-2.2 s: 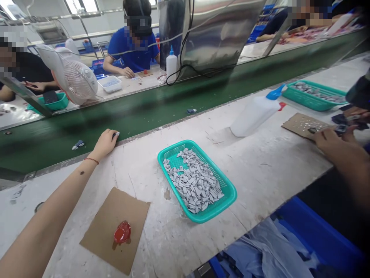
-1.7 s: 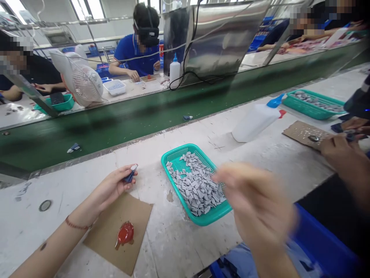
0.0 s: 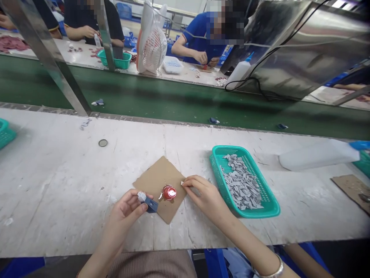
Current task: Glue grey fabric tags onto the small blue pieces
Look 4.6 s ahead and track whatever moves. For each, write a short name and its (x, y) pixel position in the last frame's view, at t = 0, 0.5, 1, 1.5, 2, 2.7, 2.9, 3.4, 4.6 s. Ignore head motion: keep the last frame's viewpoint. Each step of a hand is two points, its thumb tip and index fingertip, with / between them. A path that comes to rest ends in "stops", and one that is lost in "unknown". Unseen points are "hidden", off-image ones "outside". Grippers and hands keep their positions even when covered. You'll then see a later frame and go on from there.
small blue piece: (149, 202) (154, 205) (155, 206) (157, 201) (158, 200) (161, 201) (158, 197) (132, 174) (120, 105)
small blue piece: (214, 120) (214, 120) (214, 120) (214, 120) (214, 120) (214, 120) (214, 120) (214, 120) (149, 113)
grey fabric tag: (183, 183) (180, 185) (167, 190) (171, 189) (163, 199) hidden hidden hidden hidden
left hand: (148, 200)/(146, 196) (156, 207)/(152, 202) (155, 207)/(153, 203) (156, 202)/(155, 197) (160, 201)/(160, 197) (162, 203)/(165, 197) (169, 207)/(166, 191) (144, 179)/(141, 181) (152, 115)/(152, 114)
right hand: (187, 185)/(183, 188) (185, 185)/(179, 185) (172, 192)/(166, 195) (172, 190)/(169, 190) (165, 200)/(161, 199) (164, 192)/(158, 193) (162, 192)/(161, 188) (229, 166)/(221, 163) (234, 168)/(230, 161)

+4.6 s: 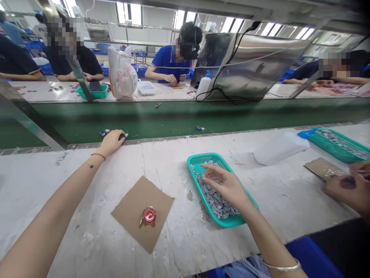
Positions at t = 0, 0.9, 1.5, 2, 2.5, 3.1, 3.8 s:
small blue piece: (123, 137) (113, 200) (116, 204) (113, 205) (113, 208) (113, 212) (106, 216)
grey fabric tag: hidden (156, 204) (155, 208) (154, 208) (141, 210) (142, 211) (122, 212)
left hand: (126, 138)/(127, 136) (121, 197)/(123, 193) (122, 204)/(129, 195) (121, 204)/(127, 194) (122, 207)/(126, 199) (126, 213)/(125, 207) (123, 215)/(121, 214)
right hand: (202, 176)/(200, 169) (160, 212)/(153, 208) (158, 207)/(152, 208) (159, 209)/(154, 209) (145, 211)/(140, 211) (146, 212)/(141, 216) (122, 213)/(123, 213)

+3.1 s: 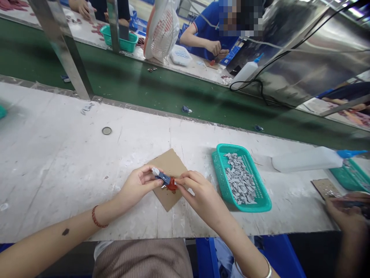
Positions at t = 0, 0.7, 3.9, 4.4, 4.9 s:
small blue piece: (162, 177) (161, 179) (133, 83) stops
small blue piece: (187, 110) (187, 110) (185, 138) (193, 144) (193, 144)
small blue piece: (260, 128) (260, 128) (260, 128) (260, 128) (244, 108)
grey fabric tag: (175, 182) (166, 179) hidden hidden hidden
left hand: (166, 180)/(163, 174) (166, 181)/(161, 179) (190, 139)/(193, 139) (208, 121)/(211, 119) (214, 114)/(214, 114)
right hand: (180, 184)/(174, 186) (167, 179)/(165, 179) unknown

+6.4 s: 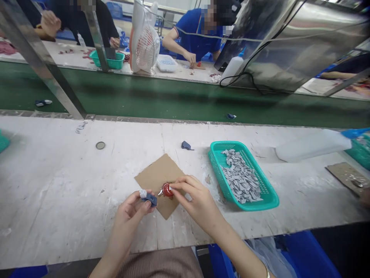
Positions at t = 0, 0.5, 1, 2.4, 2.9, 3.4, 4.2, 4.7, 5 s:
small blue piece: (149, 198) (157, 197) (156, 199) (116, 113) (121, 109) (104, 108) stops
small blue piece: (231, 116) (231, 116) (231, 116) (231, 116) (231, 116) (258, 106) (168, 149) (140, 196) (146, 201)
grey fabric tag: (171, 188) (165, 195) (161, 199) hidden hidden hidden hidden hidden hidden
grey fabric tag: hidden hidden hidden hidden hidden hidden hidden (181, 184) (169, 188)
left hand: (149, 197)/(150, 191) (159, 199)/(159, 190) (161, 202)/(160, 191) (138, 113)/(134, 109) (142, 108)/(138, 103) (187, 116)/(190, 112) (151, 155)/(150, 150) (144, 195)/(145, 190) (150, 203)/(151, 196)
right hand: (174, 188)/(168, 189) (168, 196)/(164, 193) (163, 200)/(160, 198) unknown

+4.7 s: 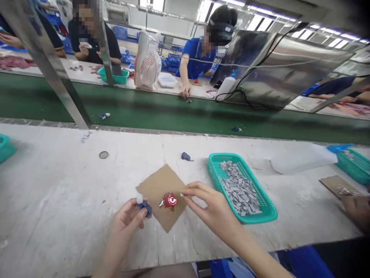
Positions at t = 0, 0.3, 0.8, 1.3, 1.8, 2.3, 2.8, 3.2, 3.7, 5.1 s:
small blue piece: (145, 206) (150, 211) (156, 210) (167, 206) (167, 208) (169, 208) (132, 164) (129, 124) (118, 123) (118, 123)
small blue piece: (236, 129) (236, 129) (236, 129) (236, 129) (236, 129) (236, 129) (236, 129) (236, 129) (236, 129) (146, 189)
grey fabric tag: (182, 195) (171, 199) (171, 198) (174, 205) (172, 209) hidden hidden hidden hidden hidden
left hand: (147, 206)/(146, 201) (152, 214)/(152, 206) (159, 212)/(159, 205) (170, 210)/(169, 203) (170, 212)/(170, 207) (176, 213)/(175, 199) (151, 167)/(147, 157) (140, 127)/(137, 122) (179, 121)/(180, 117) (146, 181)/(152, 179)
right hand: (187, 194)/(180, 193) (175, 200)/(168, 201) (175, 198)/(169, 200) (175, 206)/(173, 204) (172, 210)/(170, 211) (174, 201)/(171, 198) (228, 166)/(223, 165) (226, 167)/(221, 169) (230, 173)/(224, 172) (223, 179)/(222, 176)

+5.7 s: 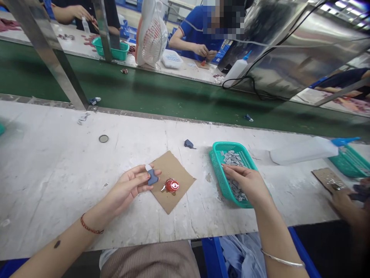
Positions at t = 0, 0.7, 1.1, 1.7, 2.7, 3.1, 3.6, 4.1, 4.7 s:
small blue piece: (151, 176) (152, 177) (152, 178) (154, 181) (155, 184) (155, 186) (154, 182) (172, 164) (162, 101)
grey fabric tag: (224, 166) (186, 184) (173, 184) (174, 186) (161, 184) (162, 188) hidden hidden hidden
left hand: (151, 173)/(154, 167) (151, 173)/(158, 169) (153, 177)/(159, 170) (156, 180)/(159, 174) (161, 188)/(154, 185) (160, 191)/(157, 186) (159, 188)/(162, 177) (166, 167)/(164, 160) (155, 106)/(154, 101)
right hand: (222, 167)/(221, 167) (190, 183)/(187, 181) (175, 185)/(169, 185) (175, 185)/(171, 187) (161, 185)/(161, 184) (161, 187)/(161, 187) (159, 179)/(157, 172) (221, 161)/(214, 159) (230, 152)/(224, 152)

